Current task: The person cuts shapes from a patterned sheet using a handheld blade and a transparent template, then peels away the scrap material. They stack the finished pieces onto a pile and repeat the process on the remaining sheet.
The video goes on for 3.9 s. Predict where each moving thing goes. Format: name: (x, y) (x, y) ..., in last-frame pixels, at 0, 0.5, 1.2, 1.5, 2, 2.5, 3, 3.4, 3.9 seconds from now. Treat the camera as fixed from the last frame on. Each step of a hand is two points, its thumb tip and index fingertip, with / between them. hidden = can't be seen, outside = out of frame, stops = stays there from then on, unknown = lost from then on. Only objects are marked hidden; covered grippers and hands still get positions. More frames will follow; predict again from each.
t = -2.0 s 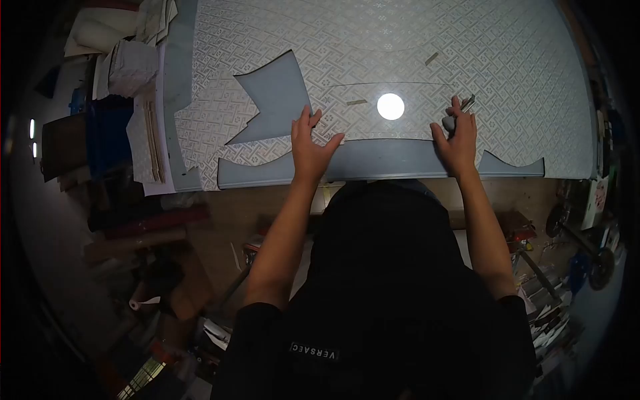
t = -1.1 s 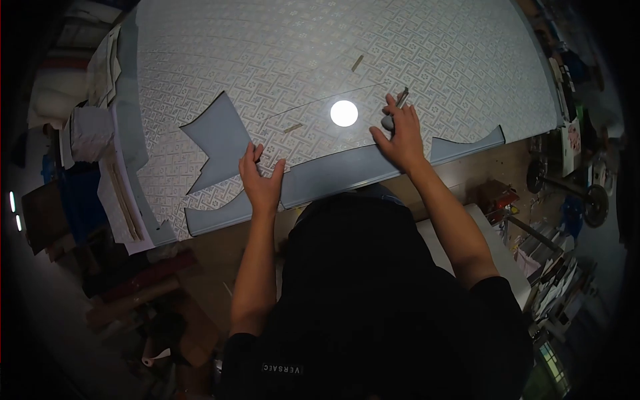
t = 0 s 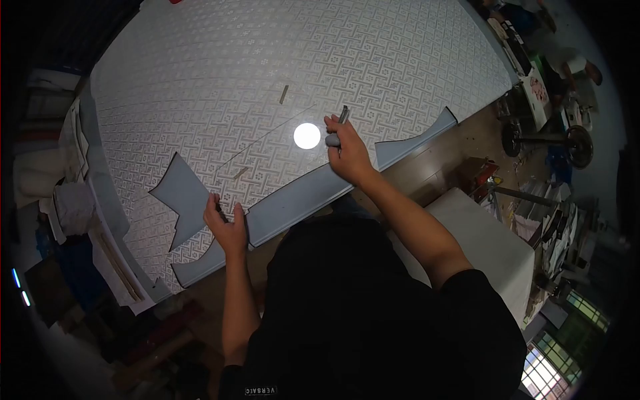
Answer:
transparent plastic template: (265, 137) (274, 137) (276, 135) (275, 135) (274, 133) (384, 86) (395, 78) (396, 78) (404, 75)
grey utility knife: (339, 126) (378, 117) (373, 111) (374, 111) (352, 128) (447, 86) (457, 80) (459, 80) (471, 80)
left hand: (237, 205)/(212, 194) (236, 204)/(211, 193) (238, 202)/(212, 191) (239, 204)/(213, 193) (245, 204)/(217, 192) (355, 141)/(332, 123) (369, 126)/(347, 113) stops
right hand: (335, 144)/(328, 127) (358, 132)/(368, 114) (348, 134)/(368, 98) (348, 135)/(368, 100) (348, 150)/(345, 132) (438, 101)/(436, 81) (446, 90)/(449, 77) (447, 90)/(450, 77) (465, 87)/(465, 75)

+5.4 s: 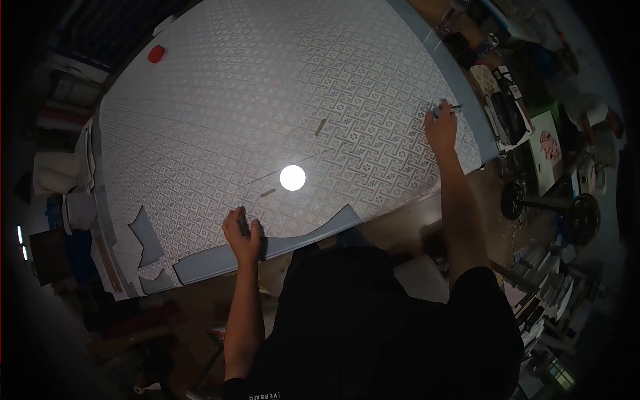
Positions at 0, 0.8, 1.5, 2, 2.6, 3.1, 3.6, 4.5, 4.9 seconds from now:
transparent plastic template: (303, 163) (285, 162) (278, 169) (271, 166) (206, 197) (186, 211) (190, 218) (183, 212) (183, 213)
grey utility knife: (447, 109) (444, 111) (436, 119) (327, 176) (245, 187) (230, 210) (208, 227) (225, 215) (225, 217)
left hand: (255, 221)/(240, 208) (254, 225)/(240, 211) (255, 226)/(238, 212) (225, 280)/(215, 265) (200, 275)/(197, 269) (188, 254)/(181, 241) (199, 241)/(194, 216) (179, 248)/(170, 235) (179, 249)/(169, 236)
right hand: (429, 113)/(443, 100) (436, 109)/(444, 100) (422, 115)/(434, 109) (305, 181)/(321, 168) (235, 205)/(243, 176) (228, 225)/(222, 205) (205, 241)/(204, 228) (221, 231)/(222, 218) (221, 232)/(222, 223)

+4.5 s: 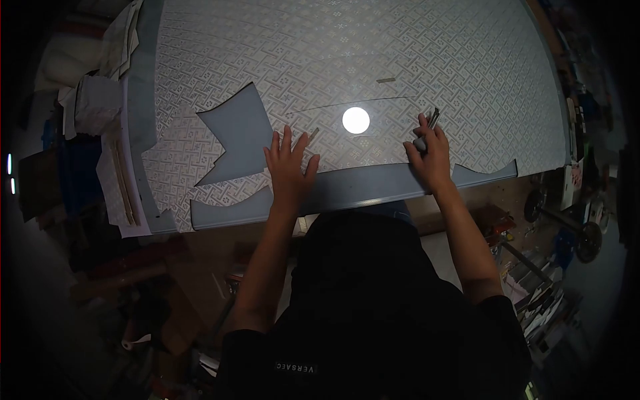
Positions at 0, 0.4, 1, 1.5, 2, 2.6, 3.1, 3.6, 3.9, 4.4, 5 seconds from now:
grey utility knife: (428, 128) (431, 130) (432, 130) (431, 130) (427, 131) (427, 132) (427, 132) (443, 142) (469, 170) (438, 138) (431, 135)
right hand: (409, 146)/(419, 130) (410, 146)/(420, 136) (409, 145)/(420, 135) (409, 144)/(420, 133) (409, 145)/(415, 135) (409, 145)/(415, 123) (408, 145)/(416, 136) (422, 143)/(432, 134) (460, 157)/(467, 155) (418, 148)/(433, 134) (413, 149)/(426, 127)

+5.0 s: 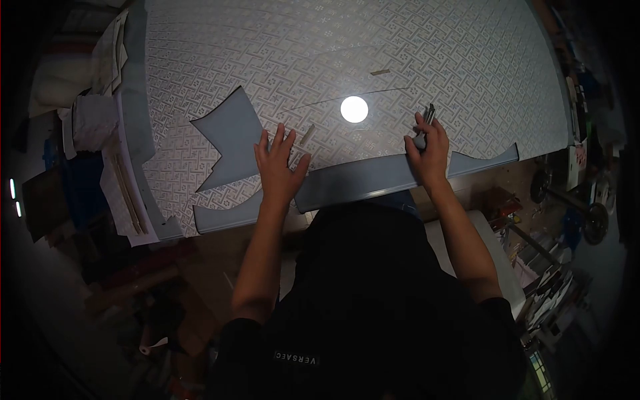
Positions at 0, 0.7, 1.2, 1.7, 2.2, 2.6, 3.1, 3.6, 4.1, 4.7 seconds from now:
grey utility knife: (425, 124) (444, 139) (426, 147) (425, 148) (425, 139) (424, 71) (420, 53) (421, 41) (408, 43) (405, 47)
left hand: (308, 157)/(294, 132) (305, 149)/(293, 131) (407, 112)/(411, 73) (402, 118)/(406, 71) (402, 118)/(400, 64) (401, 117)/(402, 63) (400, 117)/(399, 63) (400, 119)/(396, 61) (397, 117)/(400, 60) (402, 118)/(397, 59)
right hand: (408, 140)/(419, 116) (428, 141)/(439, 132) (423, 148)/(429, 142) (421, 150)/(429, 146) (419, 141)/(430, 139) (420, 73)/(429, 67) (416, 54)/(424, 50) (423, 45)/(423, 40) (406, 49)/(404, 43) (401, 49)/(407, 46)

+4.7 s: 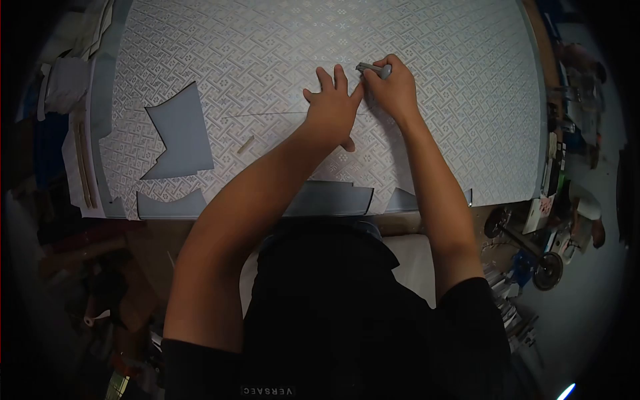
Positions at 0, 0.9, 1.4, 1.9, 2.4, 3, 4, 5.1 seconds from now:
grey utility knife: (373, 70) (369, 69) (308, 51) (309, 51) (228, 63) (238, 59) (248, 47) (367, 176)
left hand: (348, 145)/(361, 82) (344, 142)/(346, 80) (340, 139)/(345, 79) (295, 100)/(239, 80) (300, 96)/(240, 79) (299, 97)/(240, 80) (298, 97)/(251, 82) (322, 138)/(281, 94)
right hand: (366, 72)/(376, 69) (368, 68)/(377, 64) (312, 57)/(310, 47) (311, 58)/(309, 50) (232, 69)/(230, 60) (239, 65)/(237, 57) (244, 54)/(246, 45) (369, 180)/(370, 173)

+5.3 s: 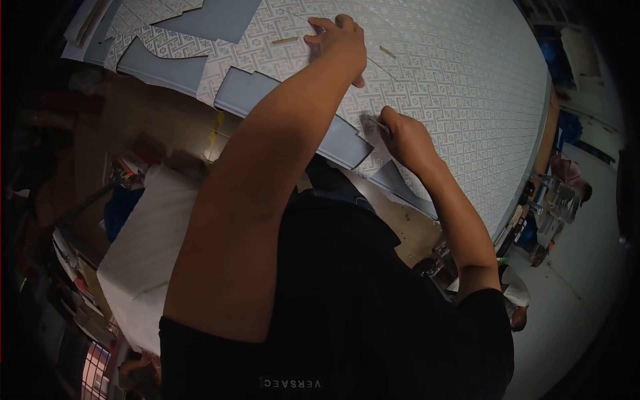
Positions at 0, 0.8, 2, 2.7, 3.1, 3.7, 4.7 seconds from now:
grey utility knife: (380, 124) (358, 100) (306, 60) (275, 59) (271, 66) (261, 61) outside
left hand: (354, 79)/(345, 23) (349, 74)/(348, 24) (285, 46)/(310, 15) (279, 32)/(311, 13) (284, 45)/(318, 18) (279, 45)/(316, 27) unknown
right hand: (379, 129)/(384, 123) (359, 106)/(364, 101) (313, 57)/(303, 53) (274, 63)/(272, 55) (267, 68)/(272, 62) (258, 64)/(266, 60) outside

